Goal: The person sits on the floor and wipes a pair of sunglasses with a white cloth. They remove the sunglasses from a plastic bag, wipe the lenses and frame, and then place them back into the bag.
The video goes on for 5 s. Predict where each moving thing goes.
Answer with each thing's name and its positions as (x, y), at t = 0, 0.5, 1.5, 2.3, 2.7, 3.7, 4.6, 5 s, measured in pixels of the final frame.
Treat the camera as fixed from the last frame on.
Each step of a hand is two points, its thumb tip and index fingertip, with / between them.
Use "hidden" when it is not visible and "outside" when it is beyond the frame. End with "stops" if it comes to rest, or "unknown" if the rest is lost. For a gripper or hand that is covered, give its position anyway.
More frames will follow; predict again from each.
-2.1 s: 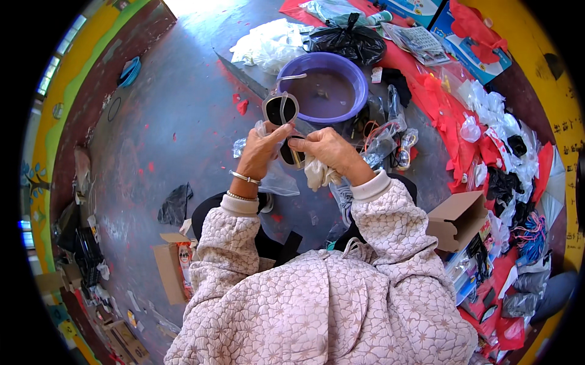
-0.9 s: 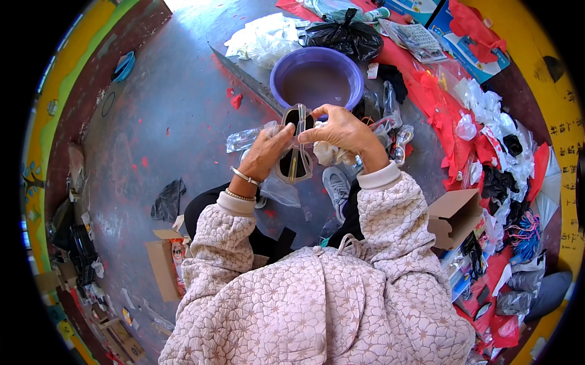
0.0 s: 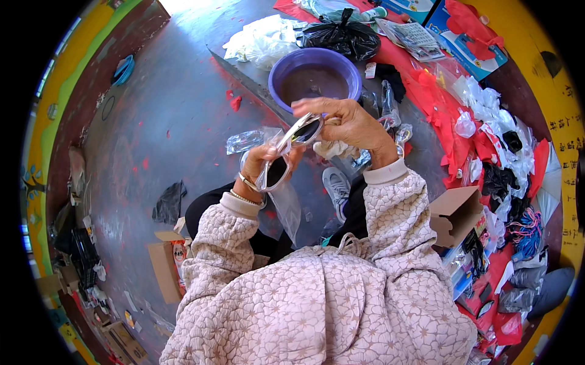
clear-framed sunglasses: (289, 151) (297, 98) (296, 131) (279, 142) (267, 129) (269, 133) (273, 136) (259, 115)
white wiping cloth: (335, 148) (332, 134) (285, 131) (277, 119) (288, 194) (334, 141) (320, 146) (314, 144)
clear plastic zip bag: (284, 199) (282, 173) (292, 182) (298, 190) (280, 187) (286, 187) (278, 203) (279, 189)
left hand: (271, 150)/(304, 144) (265, 119)/(283, 112) (288, 148)/(289, 126) (296, 161)/(294, 136) (270, 136)/(275, 125) (263, 124)/(287, 124) (269, 128)/(284, 143) (273, 117)/(284, 134)
right hand: (318, 131)/(301, 109) (328, 96)/(321, 102) (281, 119)/(287, 113) (265, 119)/(275, 116) (269, 178)/(275, 172) (324, 107)/(316, 95) (298, 125)/(290, 114) (293, 122)/(285, 113)

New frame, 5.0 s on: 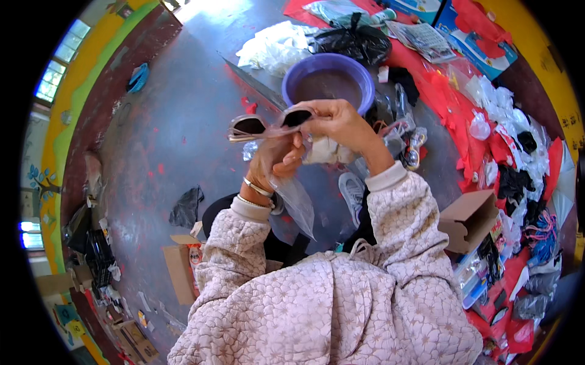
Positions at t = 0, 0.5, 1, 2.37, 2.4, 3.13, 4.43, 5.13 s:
clear-framed sunglasses: (272, 124) (312, 75) (330, 95) (302, 145) (301, 145) (317, 129) (298, 131) (298, 135)
white wiping cloth: (327, 151) (339, 133) (359, 149) (341, 177) (340, 177) (353, 166) (332, 167) (333, 170)
clear plastic zip bag: (292, 196) (278, 168) (243, 128) (226, 127) (227, 126) (245, 117) (227, 127) (225, 126)
left hand: (287, 126)/(297, 142) (241, 118)/(258, 121) (188, 127)/(209, 106) (171, 132)/(191, 110) (172, 132)/(191, 110) (190, 114)/(211, 94) (178, 137)/(194, 113) (177, 136)/(194, 111)
right hand: (306, 130)/(298, 121) (342, 92)/(335, 90) (361, 107)/(349, 107) (332, 142)/(324, 146) (332, 142)/(324, 146) (348, 133)/(338, 135) (327, 133)/(319, 131) (327, 135)/(319, 134)

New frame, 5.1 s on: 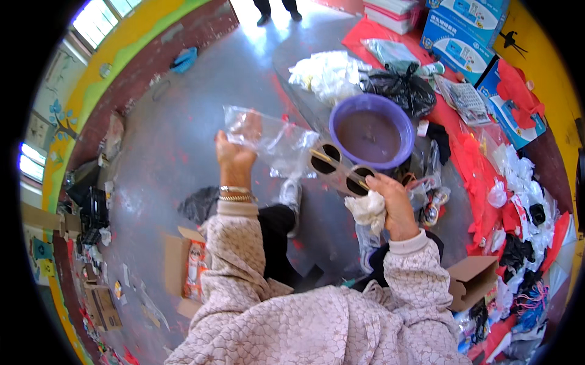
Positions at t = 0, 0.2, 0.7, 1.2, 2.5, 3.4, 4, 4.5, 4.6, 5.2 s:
clear-framed sunglasses: (343, 170) (341, 167) (350, 164) (349, 163) (355, 158) (353, 162) (342, 155) (339, 154) (337, 152) (327, 145)
clear plastic zip bag: (270, 138) (273, 140) (279, 136) (278, 134) (297, 122) (312, 122) (328, 144) (339, 155) (338, 153) (330, 148)
left hand: (219, 132)/(243, 113) (226, 131)/(254, 115) (238, 126)/(263, 108) (244, 121)/(270, 108) (252, 123)/(314, 109) (328, 138)/(343, 130) (345, 155)/(354, 148) (361, 172)/(370, 169) (364, 174)/(373, 171) (357, 168)/(365, 162)
right hand: (370, 177)/(362, 174) (369, 176)/(362, 172) (374, 174)/(367, 172) (376, 173)/(369, 169) (379, 171)/(371, 168) (375, 173)/(369, 170) (371, 175)/(370, 175) (372, 176)/(377, 176) (373, 175)/(379, 175) (372, 167)/(371, 171)

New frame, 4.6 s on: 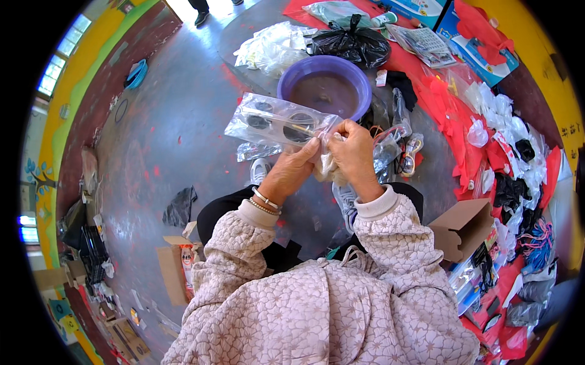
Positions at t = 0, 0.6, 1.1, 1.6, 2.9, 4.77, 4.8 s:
clear-framed sunglasses: (280, 122) (266, 118) (274, 120) (287, 125) (296, 145) (249, 117) (247, 117)
white wiping cloth: (327, 168) (326, 166) (331, 164) (351, 161) (329, 167) (315, 191) (319, 183)
clear plastic zip bag: (282, 123) (271, 120) (276, 121) (293, 128) (297, 136) (258, 125) (256, 124)
left hand: (312, 137)/(323, 132) (303, 133)/(312, 125) (313, 139)/(322, 135) (235, 116)/(252, 113) (278, 135)/(294, 135) (240, 126)/(255, 112) (238, 126)/(254, 111)
right hand: (324, 136)/(332, 135) (318, 129)/(321, 132) (328, 129)/(329, 128) (344, 129)/(348, 129) (289, 181)/(289, 178) (298, 177)/(301, 173) (307, 162)/(311, 161)

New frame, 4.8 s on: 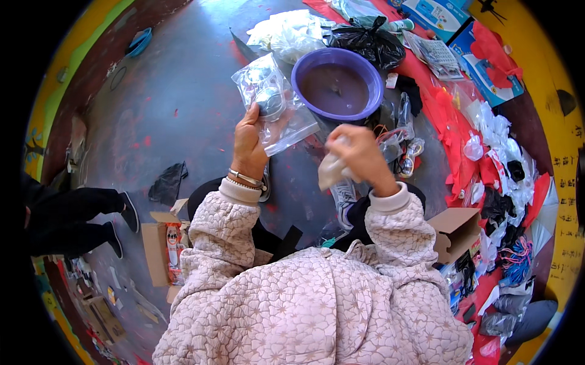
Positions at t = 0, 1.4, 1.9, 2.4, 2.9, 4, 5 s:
clear-framed sunglasses: (265, 95) (268, 100) (304, 109) (307, 134) (311, 135) (301, 132) (322, 133)
white wiping cloth: (332, 171) (329, 157) (367, 148) (377, 155) (375, 151) (366, 147) (343, 134)
clear plastic zip bag: (273, 104) (284, 102) (318, 105) (322, 124) (324, 128) (306, 115) (323, 120)
left hand: (254, 103)/(272, 91) (253, 98)/(265, 82) (237, 97)/(271, 81) (272, 105)/(291, 105) (263, 103)/(294, 108) (291, 96)/(302, 100) (310, 97)/(312, 98)
right hand: (323, 148)/(327, 148) (328, 128)/(323, 137) (367, 117)/(361, 118) (373, 122)/(365, 127) (375, 121)/(368, 120) (349, 122)/(341, 108) (343, 106)/(344, 114)

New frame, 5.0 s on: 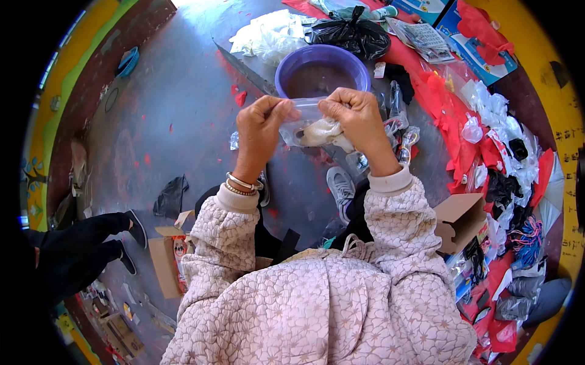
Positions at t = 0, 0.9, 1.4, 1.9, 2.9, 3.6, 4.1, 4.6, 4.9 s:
clear-framed sunglasses: (304, 135) (321, 157) (275, 113) (266, 109) (267, 105) (292, 123) (294, 146) (300, 153) (295, 151)
white wiping cloth: (325, 134) (341, 108) (272, 116) (343, 143) (313, 159) (357, 102) (336, 96) (341, 149) (339, 146)
clear plastic zip bag: (303, 122) (311, 145) (273, 106) (263, 112) (257, 100) (287, 118) (293, 130) (300, 137) (296, 136)
left hand: (287, 101)/(291, 101) (285, 100)/(305, 92) (245, 99)/(269, 90) (213, 100)/(232, 85) (256, 99)/(273, 85) (287, 114)/(306, 107) (290, 140)/(303, 130) (298, 146)/(311, 142) (292, 144)/(305, 139)
right hand: (322, 105)/(324, 113) (345, 73)/(345, 80) (273, 144)/(270, 141) (335, 106)/(329, 121) (308, 118)/(304, 129) (369, 76)/(370, 76) (352, 76)/(356, 73) (325, 96)/(318, 115) (327, 94)/(316, 107)

